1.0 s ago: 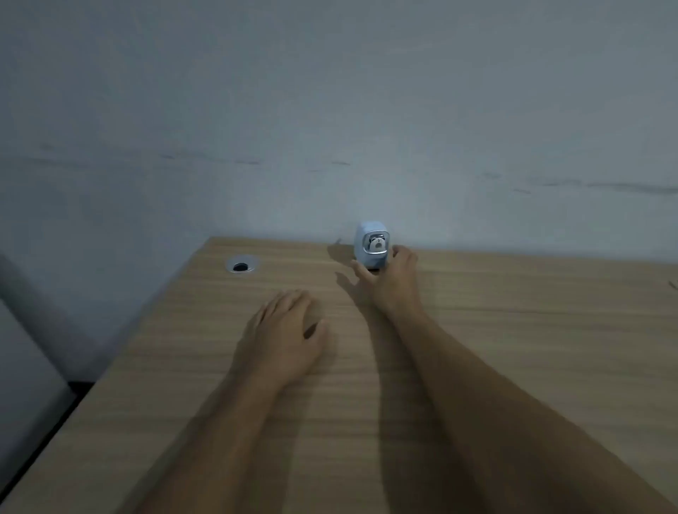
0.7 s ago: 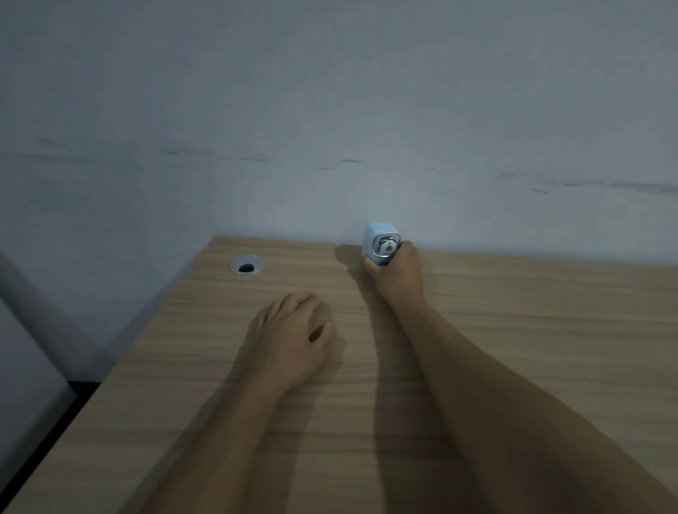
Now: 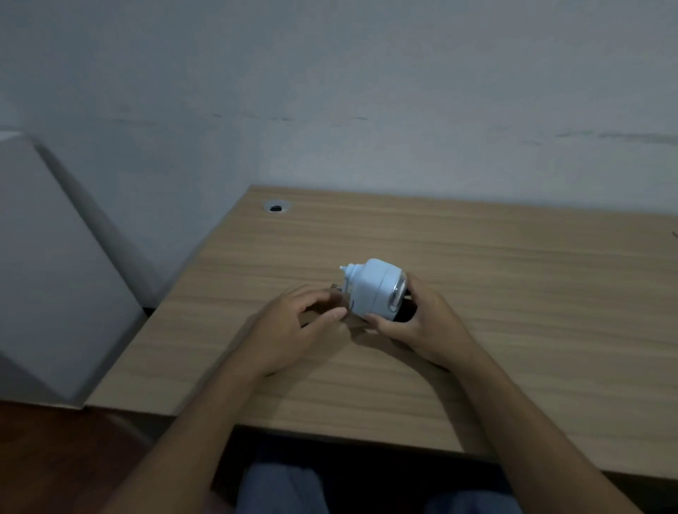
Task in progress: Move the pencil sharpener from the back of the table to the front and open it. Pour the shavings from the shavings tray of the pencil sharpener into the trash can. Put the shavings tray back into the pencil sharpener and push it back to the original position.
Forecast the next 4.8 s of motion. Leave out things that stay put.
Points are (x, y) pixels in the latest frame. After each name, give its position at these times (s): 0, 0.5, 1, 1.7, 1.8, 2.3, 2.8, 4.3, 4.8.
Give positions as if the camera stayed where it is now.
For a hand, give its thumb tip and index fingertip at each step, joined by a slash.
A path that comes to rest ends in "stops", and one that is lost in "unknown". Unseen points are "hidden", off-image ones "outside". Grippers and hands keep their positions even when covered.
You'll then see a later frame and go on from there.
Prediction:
light blue pencil sharpener: (376, 289) (361, 317) (373, 318) (390, 309) stops
small translucent blue shavings tray: hidden (339, 340) (259, 368) (49, 438) (18, 476) outside outside outside (127, 370)
left hand: (341, 311)/(342, 299) (342, 353)/(344, 317) (239, 400)/(240, 346) (22, 482)/(24, 414) outside outside outside outside (109, 410)/(106, 356)
right hand: (370, 321)/(380, 277) (369, 357)/(365, 300) (371, 362)/(373, 300) (86, 461)/(77, 394) (66, 488)/(59, 423) outside outside (45, 492)/(37, 494) (182, 345)/(174, 329)

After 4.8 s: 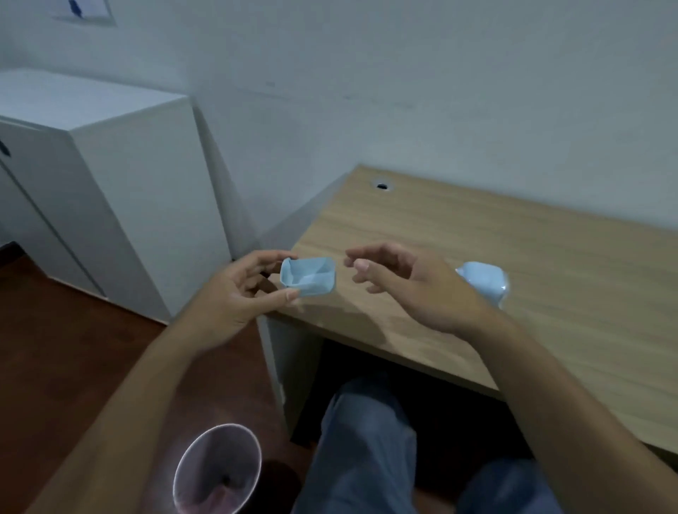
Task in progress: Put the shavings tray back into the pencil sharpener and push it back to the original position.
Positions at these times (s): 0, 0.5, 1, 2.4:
light blue pencil sharpener: (484, 283) (465, 292) (452, 288) (475, 220)
small translucent blue shavings tray: (308, 276) (432, 303) (444, 294) hidden
left hand: (297, 299)/(295, 263) (417, 316)/(422, 282) (449, 305)/(431, 249) (455, 232)/(471, 203)
right hand: (361, 262)/(350, 252) (483, 326)/(488, 279) (479, 318)/(486, 286) (475, 230)/(490, 208)

